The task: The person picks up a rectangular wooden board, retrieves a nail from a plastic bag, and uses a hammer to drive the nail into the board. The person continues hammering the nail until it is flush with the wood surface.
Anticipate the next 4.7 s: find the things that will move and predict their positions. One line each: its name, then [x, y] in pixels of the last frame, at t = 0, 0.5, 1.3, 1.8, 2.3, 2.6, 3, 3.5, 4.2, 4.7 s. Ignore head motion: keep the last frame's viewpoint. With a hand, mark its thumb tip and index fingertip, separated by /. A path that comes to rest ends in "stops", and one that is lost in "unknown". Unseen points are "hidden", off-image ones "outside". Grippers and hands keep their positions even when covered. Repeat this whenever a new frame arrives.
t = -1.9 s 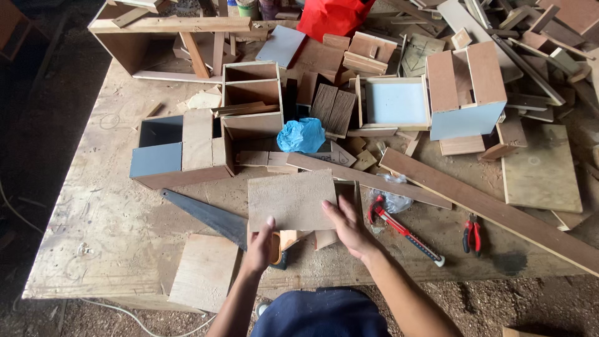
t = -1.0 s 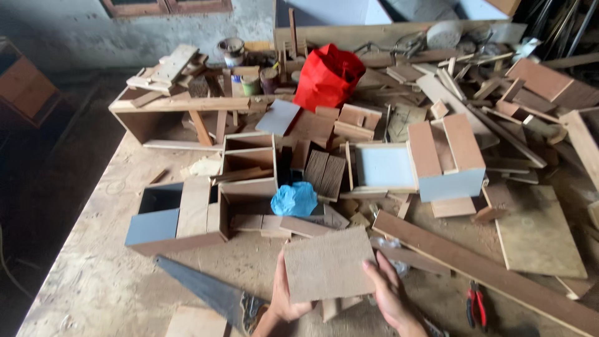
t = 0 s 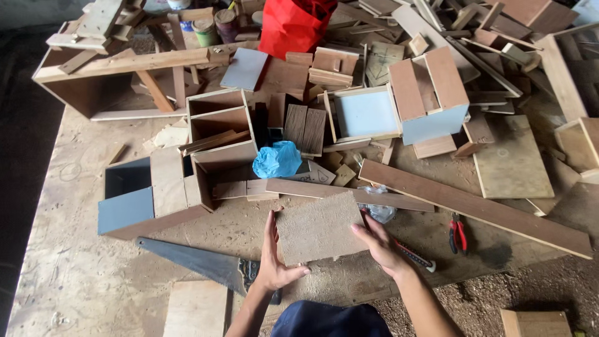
rectangular plywood board: [321, 228] [317, 222] [321, 210] [322, 211] [325, 211] [327, 211] [327, 208] [324, 211] stops
left hand: [310, 271]/[270, 211] [309, 268]/[265, 211] [284, 239]/[273, 201] [308, 246]/[275, 205] [312, 246]/[280, 203] [304, 242]/[291, 210] [291, 219]/[284, 206] [299, 229]/[266, 190] [317, 242]/[280, 193] [314, 241]/[275, 193]
right hand: [355, 228]/[355, 212] [350, 213]/[351, 199] [363, 202]/[353, 204] [362, 207]/[353, 177] [357, 234]/[345, 182] [369, 219]/[352, 191] [354, 181]/[358, 187] [341, 180]/[338, 181] [341, 178]/[335, 178] [342, 185]/[336, 172]

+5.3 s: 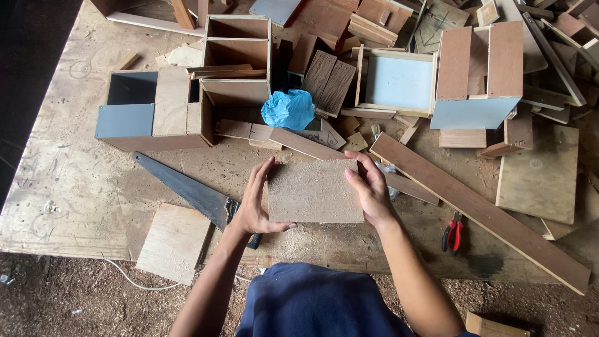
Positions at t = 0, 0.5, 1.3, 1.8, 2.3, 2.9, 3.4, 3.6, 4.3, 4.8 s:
left hand: [293, 224]/[271, 157] [291, 224]/[273, 157] [323, 235]/[336, 150] [323, 233]/[338, 156] [319, 232]/[338, 154] [332, 230]/[338, 147] [339, 186]/[326, 125] [307, 224]/[313, 139] [286, 219]/[296, 146] [289, 220]/[298, 150]
right hand: [348, 172]/[346, 154] [337, 240]/[359, 160] [362, 226]/[363, 148] [356, 231]/[362, 154] [349, 226]/[355, 152] [349, 239]/[354, 159] [329, 228]/[332, 149] [332, 227]/[329, 149] [344, 227]/[328, 145] [346, 229]/[327, 146]

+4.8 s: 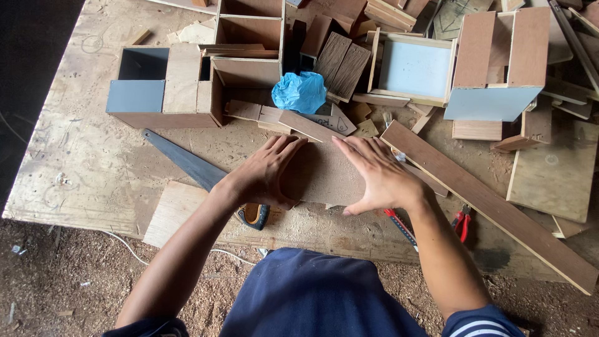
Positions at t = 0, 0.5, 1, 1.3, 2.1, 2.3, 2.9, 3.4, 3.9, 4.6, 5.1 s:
rectangular plywood board: [323, 174] [328, 171] [329, 171] [328, 171] [319, 172] [316, 170] [315, 169] [311, 170] [308, 171] stops
left hand: [293, 207]/[305, 136] [301, 207]/[310, 134] [287, 211]/[290, 129] [286, 211]/[293, 133] [275, 207]/[283, 134] [273, 206]/[280, 134] [294, 206]/[301, 129] [290, 208]/[297, 134] [286, 210]/[295, 140] [279, 209]/[291, 142] [279, 209]/[292, 143]
right hand: [350, 219]/[335, 133] [357, 218]/[343, 133] [351, 215]/[334, 135] [352, 214]/[334, 135] [333, 198]/[329, 132] [336, 162]/[340, 128] [337, 155]/[345, 136] [345, 148]/[344, 139] [345, 219]/[356, 134] [337, 217]/[356, 148] [341, 220]/[356, 141]

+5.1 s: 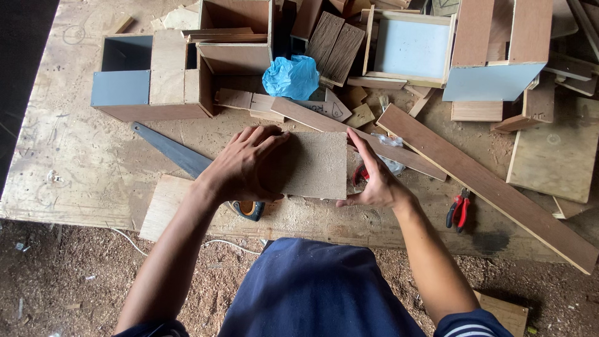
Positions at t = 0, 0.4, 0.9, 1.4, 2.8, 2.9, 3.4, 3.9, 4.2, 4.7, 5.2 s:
rectangular plywood board: [299, 165] [300, 163] [300, 163] [303, 164] [301, 165] [301, 165] [303, 162] [303, 164] [290, 155] stops
left hand: [274, 201]/[286, 133] [275, 200]/[287, 132] [276, 199]/[286, 132] [277, 199]/[289, 131] [284, 160]/[287, 131] [283, 160]/[286, 130] [277, 164]/[288, 129] [281, 163]/[288, 132] [299, 153]/[294, 113] [409, 221]/[419, 196] [394, 184]/[393, 172]
right hand: [338, 211]/[352, 129] [346, 212]/[349, 128] [345, 159]/[342, 143] [349, 158]/[350, 134] [342, 158]/[350, 133] [341, 155]/[351, 127] [310, 181]/[330, 129] [310, 184]/[329, 133] [327, 174]/[342, 133] [390, 200]/[407, 167] [389, 193]/[390, 178]

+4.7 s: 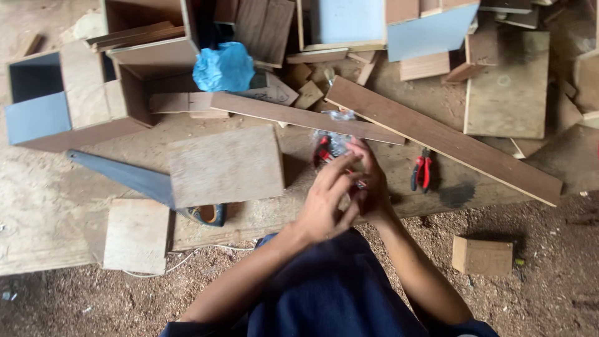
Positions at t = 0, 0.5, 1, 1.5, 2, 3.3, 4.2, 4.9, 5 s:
clear plastic bag of nails: [335, 142] [335, 142] [335, 142] [339, 136] [341, 134] [354, 146] [349, 149] [353, 154] [353, 154]
red-handled claw hammer: [342, 173] [342, 173] [342, 173] [349, 176] [346, 175] [355, 172] stops
left hand: [360, 199]/[363, 174] [354, 157]/[351, 144] [329, 176]/[333, 157] [326, 180]/[329, 172] [331, 189]/[327, 179] [335, 168]/[332, 162] [328, 154]/[325, 149] [336, 170]/[338, 162] [334, 169]/[336, 162]
right hand: [341, 180]/[353, 143] [353, 165]/[351, 150] [348, 167]/[346, 155] [346, 158]/[345, 152] [348, 157]/[349, 159] [360, 159]/[364, 141] [355, 173]/[355, 174] [360, 169]/[360, 163] [361, 168]/[362, 162]

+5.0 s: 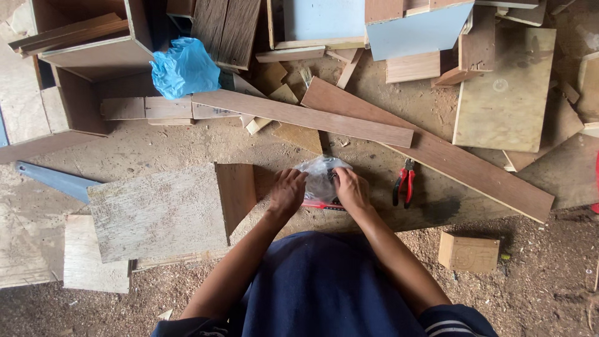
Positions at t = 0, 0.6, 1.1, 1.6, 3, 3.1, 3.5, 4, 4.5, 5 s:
rectangular plywood board: [159, 213] [159, 213] [159, 213] [159, 213] [159, 213] [159, 213] [159, 213] [159, 213] [174, 212] [173, 188]
open wooden box frame: [234, 194] [234, 194] [234, 194] [234, 194] [234, 194] [234, 194] [234, 194] [235, 200] [237, 206] [238, 211]
clear plastic bag of nails: [320, 177] [318, 177] [320, 175] [320, 178] [322, 183] [320, 183] [290, 187] [257, 235] stops
small metal nail: hidden hidden hidden hidden hidden hidden hidden [306, 160] [256, 162] [273, 170]
left hand: [303, 183]/[306, 175] [300, 167]/[302, 161] [310, 180]/[307, 161] [302, 184]/[305, 162] [311, 185]/[305, 162] [310, 186]/[305, 163] [302, 204]/[303, 195] [289, 218]/[286, 213] [280, 212]/[241, 204] [244, 205]/[240, 197]
right hand: [336, 177]/[337, 170] [333, 174]/[333, 171] [333, 177]/[334, 169] [332, 179]/[335, 179] [335, 173]/[339, 171] [336, 172]/[339, 171] [317, 160]/[322, 161] [300, 163]/[304, 164] [257, 163]/[255, 164] [276, 173]/[275, 175]

